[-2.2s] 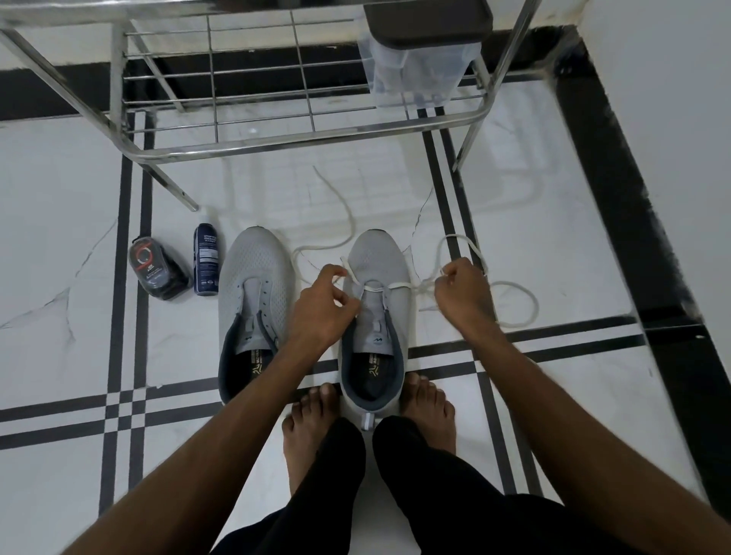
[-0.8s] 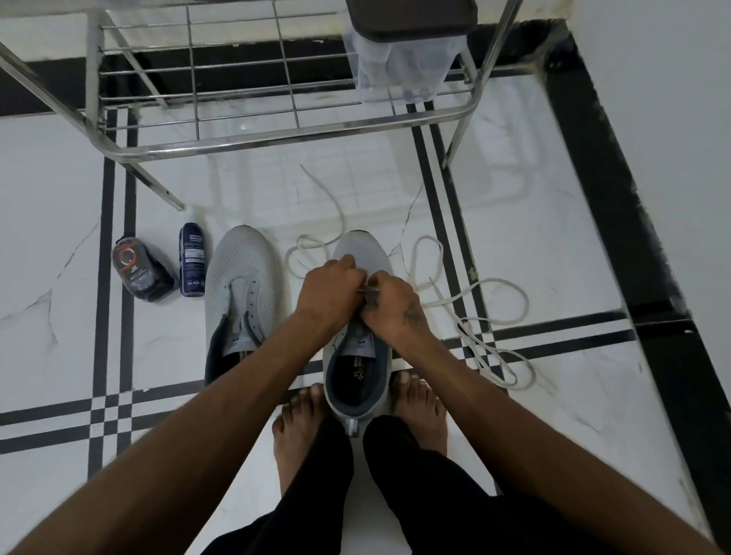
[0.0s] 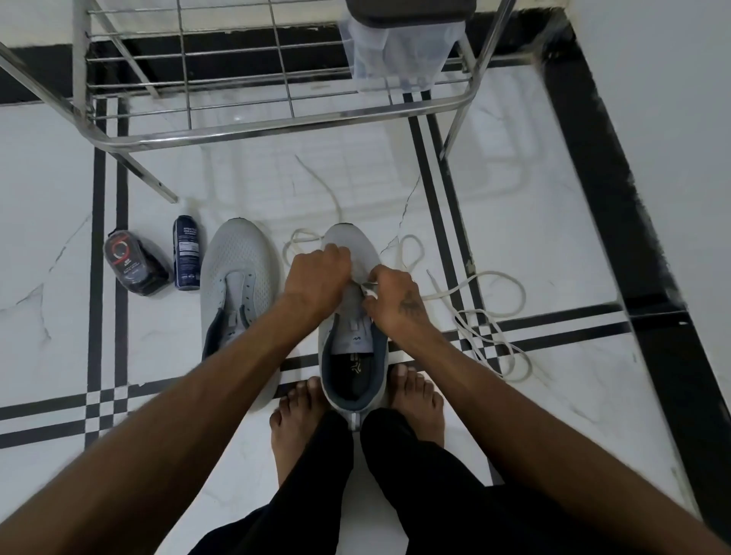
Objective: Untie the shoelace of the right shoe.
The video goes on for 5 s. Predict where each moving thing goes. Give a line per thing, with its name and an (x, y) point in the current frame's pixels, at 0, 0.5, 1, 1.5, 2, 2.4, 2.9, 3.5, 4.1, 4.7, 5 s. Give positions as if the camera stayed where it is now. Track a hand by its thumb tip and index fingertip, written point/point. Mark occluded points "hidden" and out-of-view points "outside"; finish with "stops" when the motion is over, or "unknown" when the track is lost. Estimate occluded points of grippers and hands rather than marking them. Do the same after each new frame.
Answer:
off-white shoelace: (360, 284) (371, 282) (353, 277) (364, 285) (350, 276) (348, 271) (356, 276) (334, 277) (323, 270) (368, 274) (339, 275)
left hand: (336, 269)/(338, 256) (357, 272)/(358, 267) (343, 246)/(342, 265) (345, 283)/(346, 276) (332, 247)/(330, 233) (322, 261)/(318, 250) (349, 278)/(344, 262) (313, 259)/(311, 275) (316, 231)/(316, 252) (336, 286)/(338, 281) (330, 275)/(328, 280)
right hand: (370, 297)/(373, 287) (375, 297)/(373, 282) (369, 292)/(369, 285) (370, 297)/(370, 293) (377, 292)/(375, 285) (376, 291)/(380, 289) (372, 295)/(372, 291) (365, 291)/(366, 271) (356, 299)/(353, 267) (415, 266)/(416, 275) (344, 295)/(348, 260)

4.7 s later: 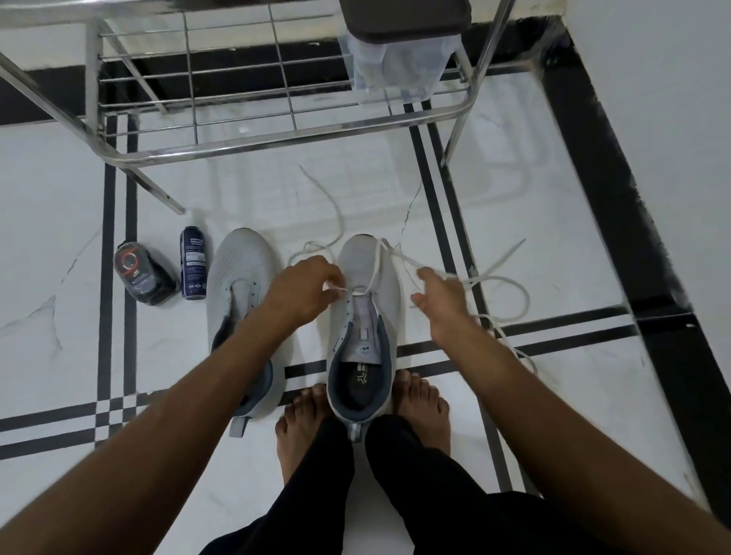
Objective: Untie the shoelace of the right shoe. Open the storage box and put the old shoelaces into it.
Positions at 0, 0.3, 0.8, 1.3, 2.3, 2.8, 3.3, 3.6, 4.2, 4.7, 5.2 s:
grey sneaker: (362, 330) (360, 334) (360, 335) (359, 330) (361, 331) (361, 332) (359, 318) (352, 300) (361, 314) (355, 296) (341, 302)
off-white shoelace: (371, 280) (343, 282) (341, 292) (320, 273) (323, 259) (282, 243) (316, 245) (308, 247) (461, 182) (487, 316) (477, 323)
left hand: (340, 293)/(342, 288) (334, 283)/(332, 287) (343, 293)/(343, 280) (305, 272)/(309, 241) (330, 286)/(328, 286) (238, 227)/(238, 233) (299, 294)/(305, 277) (283, 260)/(293, 253) (488, 162)/(465, 159) (391, 340)/(377, 296) (370, 343)/(358, 298)
right hand: (418, 272)/(419, 281) (348, 302)/(352, 267) (349, 308)/(349, 281) (351, 307)/(353, 279) (350, 308)/(354, 279) (354, 309)/(358, 281) (332, 309)/(350, 260) (325, 291)/(341, 243) (444, 171)/(428, 161) (479, 315)/(487, 327) (446, 355)/(451, 316)

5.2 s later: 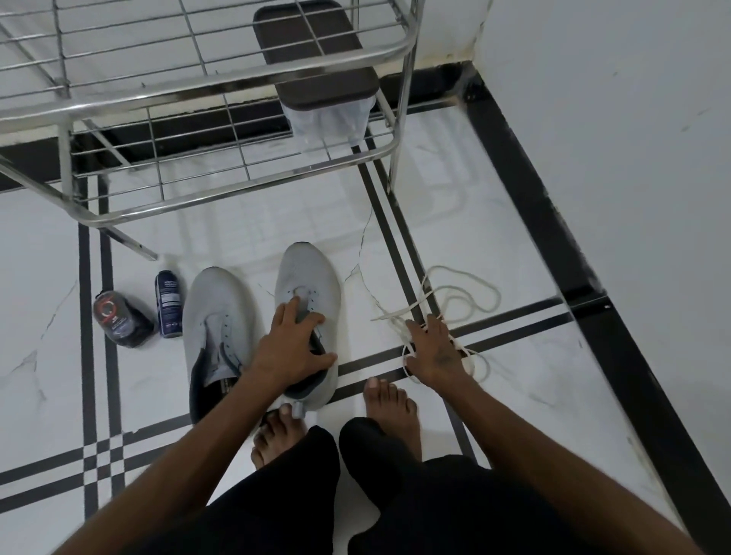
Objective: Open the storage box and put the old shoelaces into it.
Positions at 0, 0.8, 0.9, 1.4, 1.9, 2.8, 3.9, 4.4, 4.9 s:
grey sneaker: (307, 323) (301, 308) stops
off-white shoelace: (428, 326) (418, 342) stops
clear plastic storage box: (328, 124) (328, 124) (328, 124) (326, 129) (351, 184) (394, 315) (384, 312) (387, 308) (384, 314)
dark brown box lid: (314, 54) (314, 54) (314, 54) (308, 53) (340, 110) (395, 265) (385, 267) (383, 275) (383, 273)
left hand: (336, 356)/(322, 318) (303, 213)/(312, 205) (295, 163)/(300, 153) (285, 91)/(287, 111) (320, 157)/(312, 175) (377, 293)/(362, 301) (365, 306)/(349, 279) (381, 290)/(342, 234) (362, 310)/(349, 301)
right hand: (409, 359)/(410, 324) (380, 198)/(383, 190) (377, 118)/(381, 115) (353, 92)/(372, 96) (390, 159)/(395, 160) (427, 304)/(424, 303) (386, 258)/(402, 210) (383, 262)/(395, 219) (381, 260)/(394, 219)

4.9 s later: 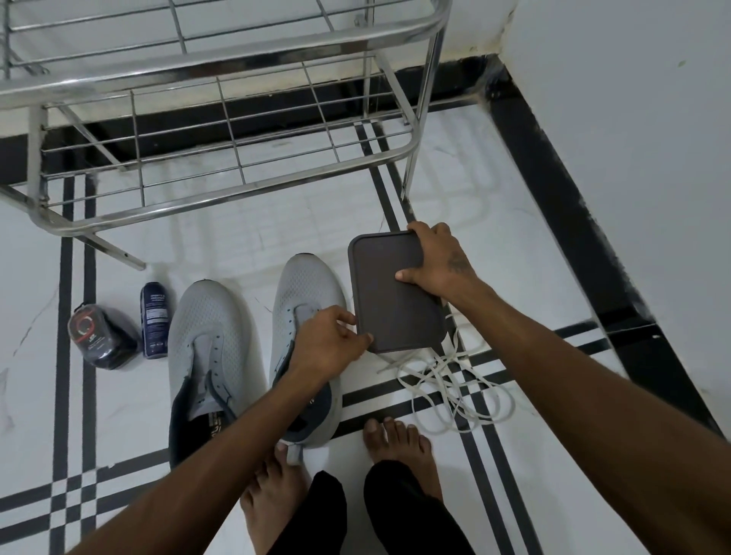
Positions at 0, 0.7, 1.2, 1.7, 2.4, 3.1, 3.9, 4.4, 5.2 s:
clear plastic storage box: (396, 338) (399, 338) (402, 338) (416, 319) (476, 293) (402, 295) stops
dark brown box lid: (396, 291) (410, 295) (410, 295) (425, 260) (369, 237) (401, 336) (373, 337) stops
bunch of white shoelaces: hidden hidden hidden (417, 319) (477, 296) (396, 300) (377, 311) (386, 294) (306, 290)
left hand: (373, 335)/(357, 323) (364, 279)/(376, 234) (402, 369)/(408, 283) (390, 295)/(413, 264) (335, 239)/(339, 236) (358, 253)/(392, 279) (363, 304)/(385, 304) (367, 292)/(374, 287) (276, 282)/(291, 263)
right hand: (394, 276)/(410, 229) (441, 334)/(432, 344) (431, 333)/(428, 352) (425, 343)/(430, 321) (544, 302)/(546, 270) (444, 251)/(415, 234) (380, 347)/(373, 288) (392, 294)/(387, 299) (329, 291)/(316, 294)

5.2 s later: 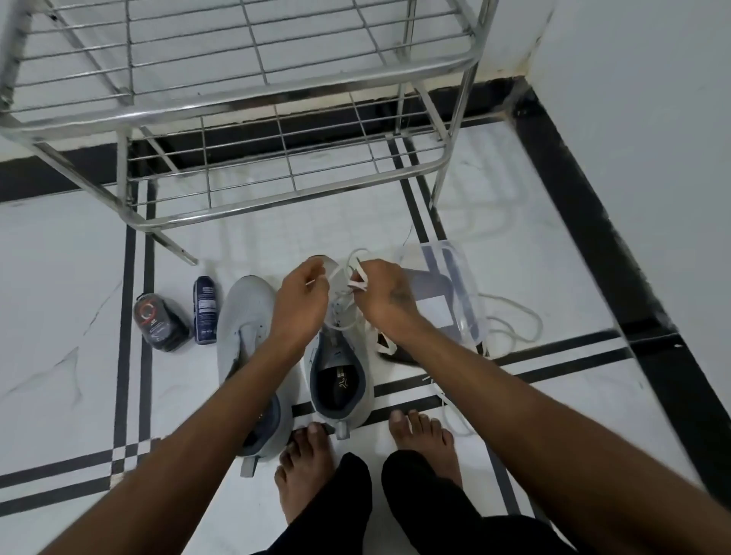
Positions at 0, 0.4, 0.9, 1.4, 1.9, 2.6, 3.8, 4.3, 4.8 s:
off-white shoelace: (443, 398) (443, 398) (443, 398) (459, 381) (479, 379) (487, 293) (447, 318) (418, 304) (432, 307)
off-white shoelace: (508, 324) (508, 324) (508, 324) (486, 404) (493, 392) (495, 300) (452, 324) (425, 309) (439, 313)
clear plastic storage box: (440, 298) (440, 298) (440, 298) (444, 296) (456, 296) (463, 296) (458, 297) (427, 283) (446, 290)
dark brown box lid: (417, 315) (417, 315) (417, 315) (417, 315) (417, 315) (417, 315) (417, 315) (454, 329) (554, 288)
bunch of white shoelaces: (348, 284) (361, 292) (381, 289) (418, 273) stops
left hand: (319, 278)/(333, 262) (334, 286)/(338, 263) (374, 283)/(371, 279) (411, 311)/(404, 290) (420, 316)/(417, 285) (432, 321)/(428, 291) (431, 318)/(427, 294) (389, 303)/(392, 284) (408, 308)/(408, 286)
right hand: (363, 288)/(352, 291) (353, 287)/(357, 283) (462, 309)/(446, 298) (446, 393)/(466, 321) (493, 360)/(490, 363) (502, 257)/(499, 239) (521, 295)/(509, 288) (434, 343)/(471, 329) (523, 307)/(539, 289)

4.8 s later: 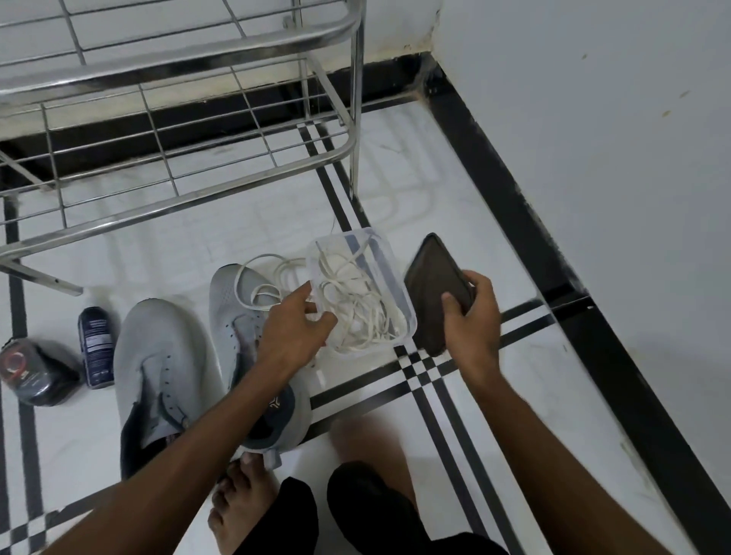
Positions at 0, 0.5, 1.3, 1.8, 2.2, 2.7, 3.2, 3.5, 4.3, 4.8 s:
clear plastic storage box: (360, 291) (365, 298) (403, 317) (401, 319) (403, 323) (402, 320) (398, 315) (398, 317) (399, 322) (388, 298)
dark brown box lid: (437, 293) (408, 303) (404, 312) (401, 314) (402, 318) (403, 313) (399, 309) (398, 311) (399, 316) (389, 285)
left hand: (332, 312)/(331, 287) (357, 299)/(353, 281) (371, 314)/(359, 317) (370, 320)/(353, 311) (368, 322)/(357, 321) (367, 314)/(356, 306) (366, 304)/(356, 323) (364, 307)/(354, 322) (368, 317)/(359, 329) (349, 295)/(341, 301)
right hand: (448, 294)/(462, 273) (370, 352)/(379, 308) (443, 304)/(437, 278) (439, 304)/(432, 276) (438, 307)/(437, 287) (438, 299)/(442, 286) (435, 284)/(438, 282) (430, 291)/(436, 293) (437, 324)/(439, 329) (441, 290)/(423, 300)

